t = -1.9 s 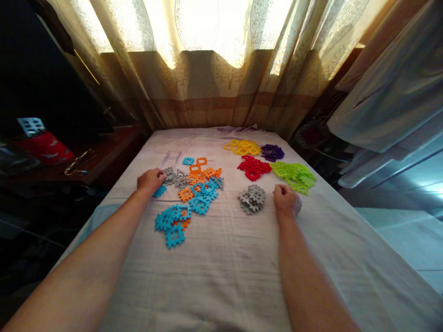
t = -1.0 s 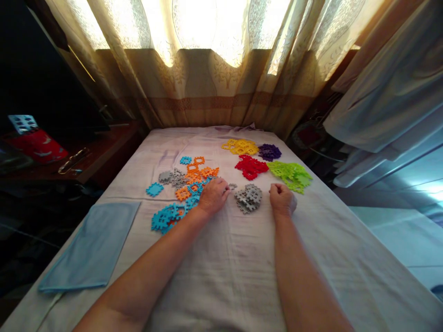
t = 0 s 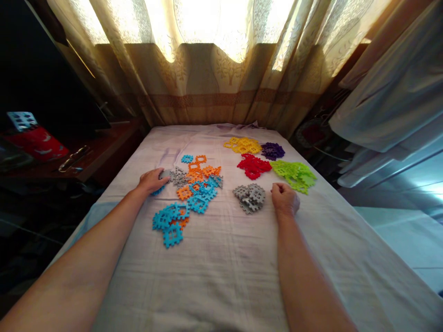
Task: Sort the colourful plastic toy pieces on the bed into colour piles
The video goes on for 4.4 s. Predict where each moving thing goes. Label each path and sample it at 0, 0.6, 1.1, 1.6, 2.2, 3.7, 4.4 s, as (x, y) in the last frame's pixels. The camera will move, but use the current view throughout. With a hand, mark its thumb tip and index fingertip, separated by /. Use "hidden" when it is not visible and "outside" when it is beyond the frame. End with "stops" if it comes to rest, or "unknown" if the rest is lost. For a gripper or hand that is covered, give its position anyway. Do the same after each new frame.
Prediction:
grey square toy tile: (165, 174) (205, 182) (235, 196) stops
grey square toy tile: hidden (168, 177) (168, 177) (168, 177) (165, 177) (251, 213) (251, 213)
left hand: (168, 177)/(164, 171) (209, 188)/(206, 172) (241, 206)/(238, 187) (193, 182)/(193, 174) (167, 180)/(163, 173) (202, 185)/(202, 174) (196, 184)/(194, 172)

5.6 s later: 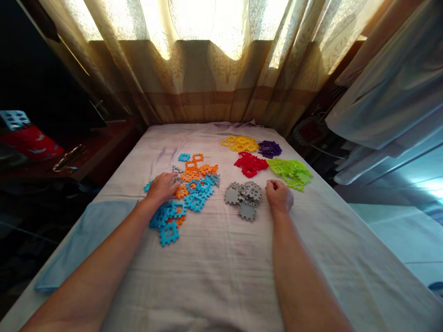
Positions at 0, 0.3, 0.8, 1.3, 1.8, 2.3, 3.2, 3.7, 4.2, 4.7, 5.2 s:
grey open-frame toy piece: hidden (174, 181) (173, 180) (231, 189) (232, 193) (232, 193) (232, 193) hidden hidden hidden hidden
grey triangular toy piece: (176, 170) (176, 170) (176, 170) (176, 170) (176, 170) (179, 170) (175, 166) (237, 191) (235, 190) hidden hidden
left hand: (178, 183)/(178, 177) (175, 183)/(177, 176) (173, 181)/(173, 177) (232, 194)/(233, 188) (209, 178)/(210, 175) (178, 174)/(180, 169) (175, 169)/(174, 165) (240, 197)/(241, 190) (210, 181)/(216, 175) (210, 180)/(210, 179) (212, 179)/(210, 178)

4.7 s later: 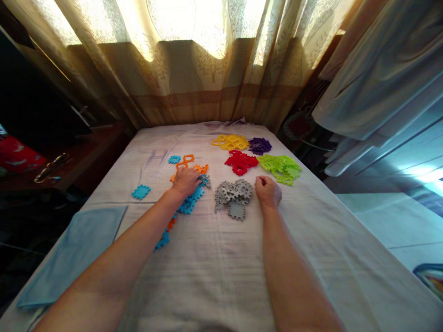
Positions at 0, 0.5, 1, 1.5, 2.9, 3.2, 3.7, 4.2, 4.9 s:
grey square toy tile: (237, 211) (237, 211) (237, 211) (237, 211) hidden hidden (278, 213) (273, 210) (265, 205)
grey triangular toy piece: (206, 182) (209, 179) (220, 189) hidden hidden hidden hidden hidden hidden
pile of grey toy pieces: (234, 195) (234, 195) (234, 195) (228, 199) (286, 193) (282, 196) (282, 199) (269, 192) (269, 193)
heap of blue and orange toy pieces: (182, 199) (182, 199) (182, 199) (182, 199) (182, 199) (182, 199) (182, 199) (182, 199) (168, 204)
left hand: (200, 181)/(201, 179) (202, 179)/(201, 178) (221, 190)/(220, 187) (210, 181)/(211, 176) (199, 183)/(201, 179) (199, 183)/(201, 178) (199, 183)/(201, 179) (199, 183)/(201, 178) (180, 186)/(180, 177)
right hand: (258, 179)/(256, 179) (259, 179)/(256, 179) (258, 179)/(256, 179) (220, 186)/(222, 177) (267, 184)/(269, 182) (261, 186)/(265, 185) (281, 182)/(293, 181) (265, 179)/(275, 177) (190, 219)/(195, 200)

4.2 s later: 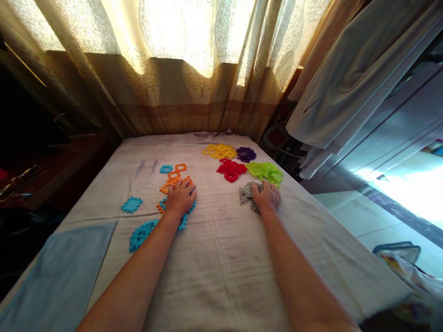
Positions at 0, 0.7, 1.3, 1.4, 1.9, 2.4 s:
blue square toy tile: hidden (173, 198) (173, 198) (173, 198) (172, 198) (189, 184)
heap of blue and orange toy pieces: (168, 206) (168, 214) (157, 205) stops
left hand: (194, 192)/(195, 187) (175, 196)/(174, 187) (158, 210)/(154, 198) (154, 203)/(153, 195) (149, 197)/(154, 195) (152, 199)/(156, 199)
right hand: (254, 185)/(263, 182) (188, 229)/(191, 209) (179, 197)/(178, 192) (187, 192)/(184, 188) (176, 205)/(175, 194) (190, 188)/(193, 181)

